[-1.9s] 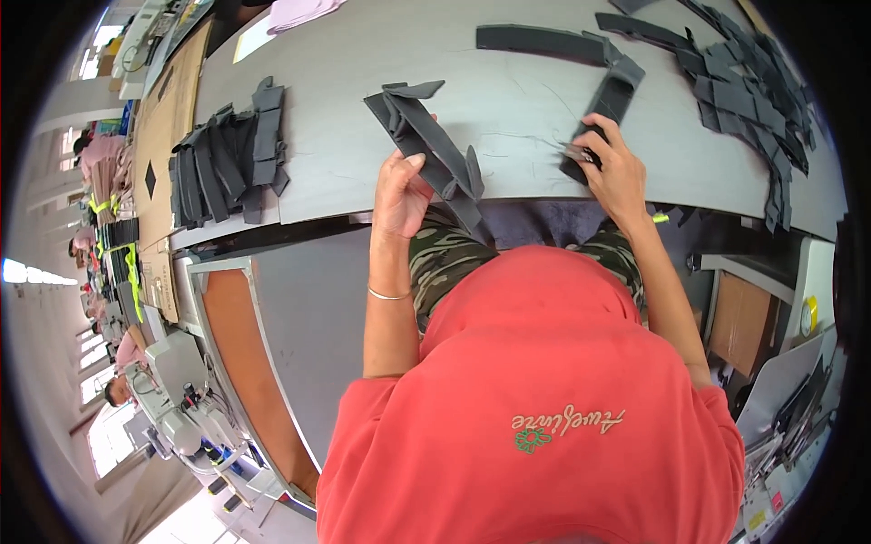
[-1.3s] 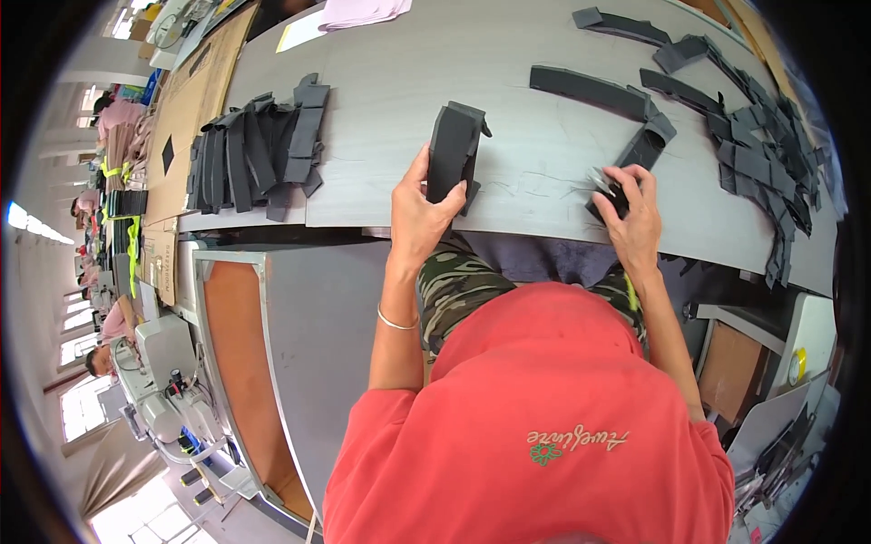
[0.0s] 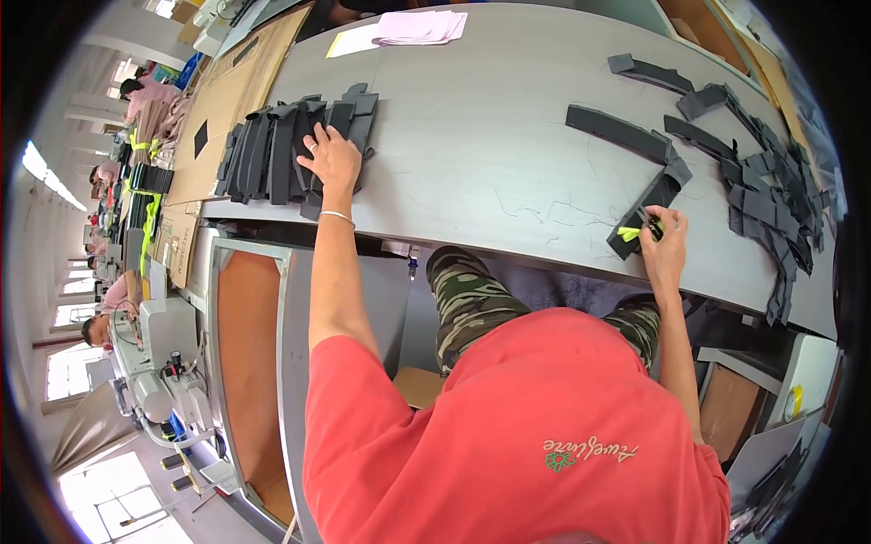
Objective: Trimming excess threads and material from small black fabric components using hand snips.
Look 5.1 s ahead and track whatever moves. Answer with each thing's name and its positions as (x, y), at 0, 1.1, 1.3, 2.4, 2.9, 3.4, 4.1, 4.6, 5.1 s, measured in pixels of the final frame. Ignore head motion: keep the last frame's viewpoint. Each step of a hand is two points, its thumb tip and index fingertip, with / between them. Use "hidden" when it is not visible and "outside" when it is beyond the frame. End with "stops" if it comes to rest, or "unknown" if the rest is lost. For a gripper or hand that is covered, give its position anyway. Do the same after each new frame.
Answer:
black fabric strip with grey tabs: (651, 207) (608, 226) (593, 224) (605, 244) (596, 231) (592, 227) (592, 230) (594, 223) (575, 234)
black thread snips with neon yellow cord: (651, 224) (675, 239) (641, 224) (628, 218) (587, 253) (619, 241) (610, 250) (614, 242) (615, 242)
left hand: (344, 145)/(327, 130) (605, 258)/(586, 216) (570, 242)/(568, 222) (579, 278)/(591, 254) (576, 275)/(585, 244) (571, 252)/(579, 240) (564, 283)/(581, 239) (571, 237)/(575, 217) (553, 218)/(563, 214)
right hand: (646, 225)/(652, 207) (666, 237)/(682, 219) (629, 228)/(636, 204) (620, 213)/(620, 201) (590, 256)/(587, 249) (610, 247)/(610, 233) (602, 253)/(602, 242) (594, 237)/(589, 223) (604, 250)/(602, 227)

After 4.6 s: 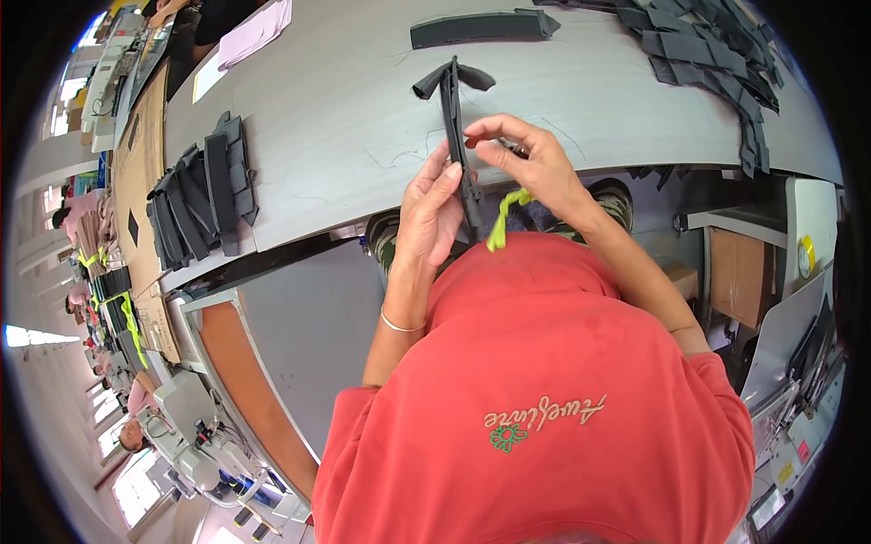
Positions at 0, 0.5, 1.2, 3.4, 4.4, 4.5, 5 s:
black fabric strip with grey tabs: (456, 139) (433, 162) (436, 150) (469, 128) (471, 133) (473, 135) (455, 122)
left hand: (452, 162)/(458, 137) (422, 152)/(435, 141) (439, 157)/(429, 142) (477, 180)/(468, 164) (478, 183)/(473, 172) (480, 184)/(475, 173) (472, 175)/(465, 162)
right hand: (478, 150)/(468, 138) (498, 158)/(486, 135) (495, 168)/(486, 141) (490, 153)/(489, 144) (489, 158)/(486, 153) (488, 158)/(486, 153) (478, 163)/(476, 141)

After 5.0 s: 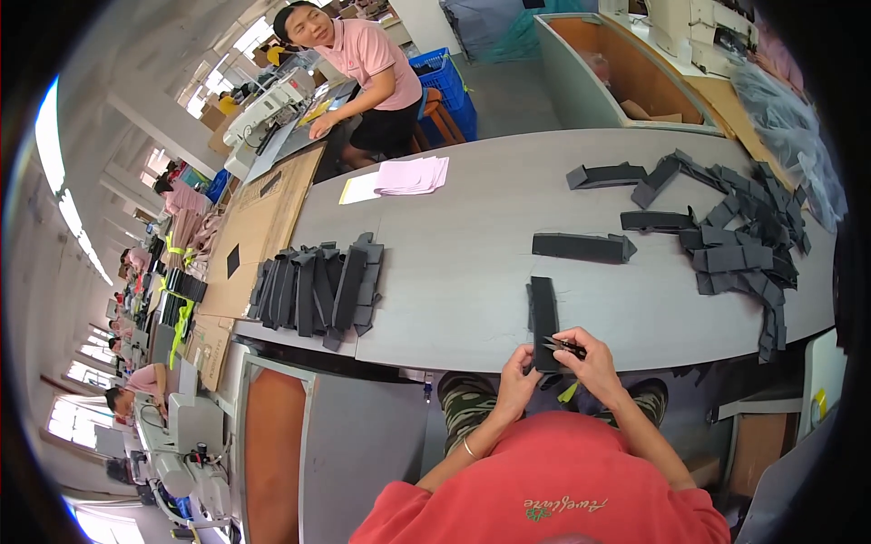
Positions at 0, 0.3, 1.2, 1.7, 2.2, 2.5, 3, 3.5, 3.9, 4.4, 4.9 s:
black fabric strip with grey tabs: (544, 321) (542, 323) (530, 308) (527, 316) (544, 339) (554, 339) (534, 337) (540, 340) stops
black thread snips with neon yellow cord: (566, 347) (557, 363) (544, 354) (551, 351) (593, 317) (609, 294) (575, 332) (586, 340) (580, 347) (572, 345) (580, 338)
left hand: (546, 365)/(543, 353) (544, 365)/(540, 349) (532, 346)/(526, 330) (530, 352)/(526, 335) (534, 355)/(530, 338) (538, 363)/(537, 350) (525, 349)/(523, 333) (530, 353)/(529, 337) (532, 350)/(531, 337) (535, 359)/(533, 349) (531, 360)/(531, 349)
right hand: (554, 357)/(557, 340) (552, 374)/(549, 352) (548, 355)/(545, 346) (552, 356)/(548, 340) (572, 321)/(570, 318) (580, 303)/(584, 312) (575, 334)/(572, 322) (583, 342)/(570, 334) (575, 351)/(572, 341) (568, 346)/(566, 341) (575, 341)/(576, 336)

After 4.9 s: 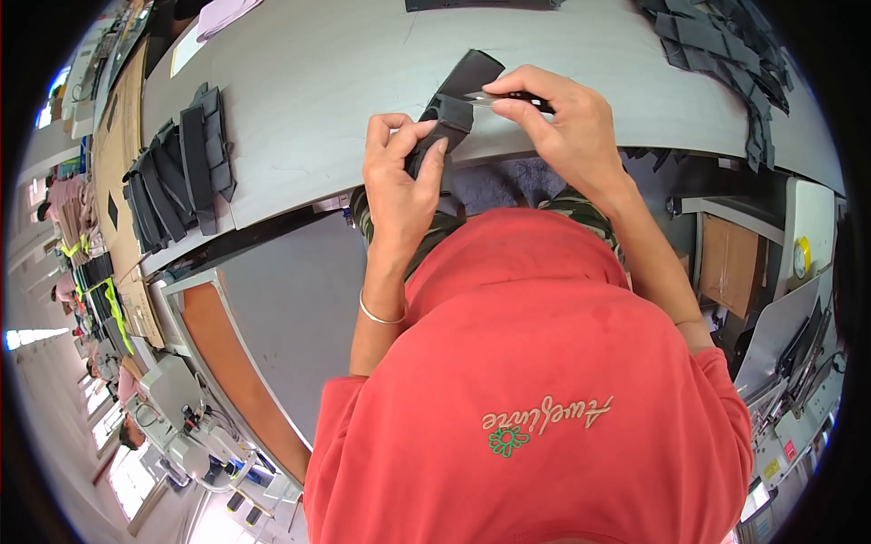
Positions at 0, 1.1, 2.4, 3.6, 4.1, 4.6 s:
black fabric strip with grey tabs: (452, 106) (422, 87) (448, 101) (442, 102) (442, 100) (463, 168)
black thread snips with neon yellow cord: (506, 99) (534, 75) (519, 132) (505, 146) (497, 142) (521, 96)
left hand: (440, 143)/(434, 127) (396, 132)/(394, 129) (456, 131)/(450, 115) (453, 130)/(446, 115) (452, 124)/(446, 111) (443, 103)/(451, 83)
right hand: (500, 103)/(499, 97) (521, 81)/(512, 68) (518, 138)/(511, 121) (509, 153)/(506, 140) (506, 141)/(490, 125) (481, 101)/(476, 102)

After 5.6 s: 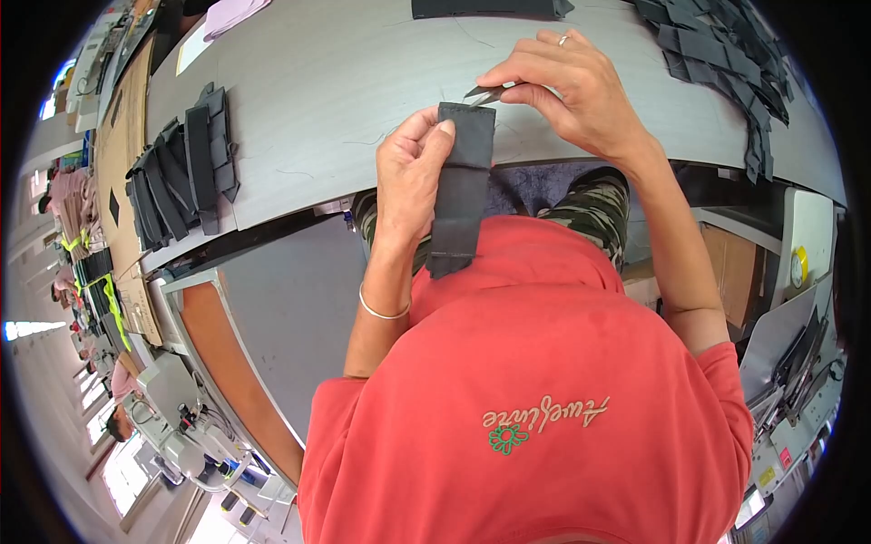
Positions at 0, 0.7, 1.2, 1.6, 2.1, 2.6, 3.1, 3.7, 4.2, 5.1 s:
black fabric strip with grey tabs: (461, 184) (455, 184) (448, 192) (449, 185) (440, 189) (436, 187) (439, 186) (425, 185) (442, 173) (433, 122)
black thread snips with neon yellow cord: (501, 91) (506, 105) (476, 147) (482, 94) (455, 156) (457, 150) (444, 159) (476, 136) (479, 139) (472, 243)
left hand: (445, 121)/(465, 118) (435, 119)/(454, 111) (403, 117)/(423, 108) (407, 115)/(443, 110) (392, 117)/(417, 116) (388, 115)/(420, 112) (390, 114)/(421, 110) (377, 123)/(410, 118) (440, 183)/(433, 175) (433, 138)/(435, 130)
right hand: (504, 93)/(488, 84) (511, 102)/(503, 94) (458, 143)/(448, 122) (451, 103)/(452, 107) (433, 169)/(426, 148) (447, 165)/(441, 144) (440, 167)/(442, 152) (452, 148)/(453, 125) (455, 150)/(446, 156) (474, 216)/(464, 217)

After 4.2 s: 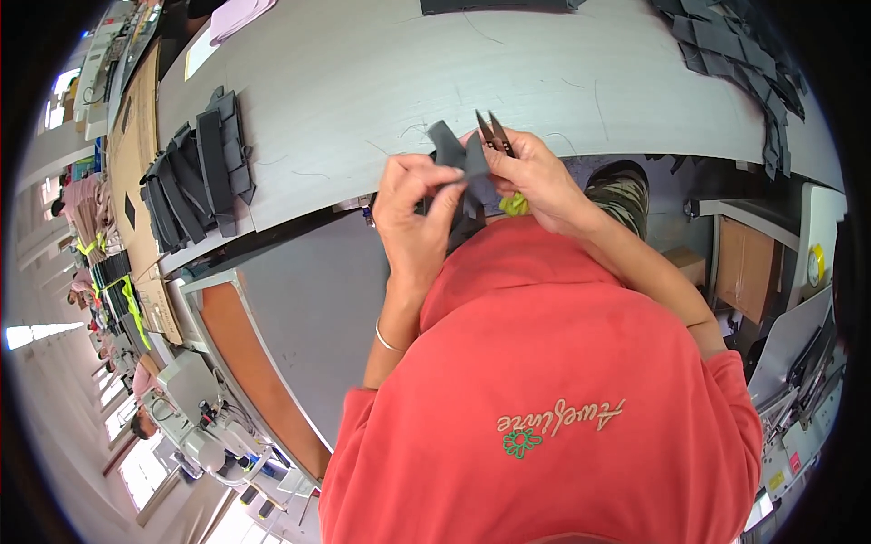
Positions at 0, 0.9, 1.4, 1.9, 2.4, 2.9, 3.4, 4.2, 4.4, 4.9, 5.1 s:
black fabric strip with grey tabs: (460, 174) (449, 122) (437, 114) (421, 133) (408, 139) (414, 146) (409, 150) (426, 141) (438, 144) (440, 145) (444, 150)
black thread snips with neon yellow cord: (497, 139) (491, 244) (504, 216) (520, 187) (520, 154) (521, 158) (524, 157) (520, 157) (503, 161) (505, 168) (504, 158)
left hand: (458, 184)/(450, 176) (450, 138)/(451, 128) (460, 156)/(438, 120) (433, 148)/(429, 151) (446, 162)/(434, 134) (460, 171)/(443, 140) (458, 173)/(435, 131) (424, 120)/(433, 126) (442, 121)/(443, 127) stops
right hand: (472, 151)/(463, 156) (492, 217)/(483, 218) (513, 195)/(499, 196) (520, 187)/(507, 180) (522, 158)/(514, 143) (520, 156)/(513, 152) (524, 161)/(516, 151) (521, 164)/(515, 146) (505, 163)/(501, 152) stops

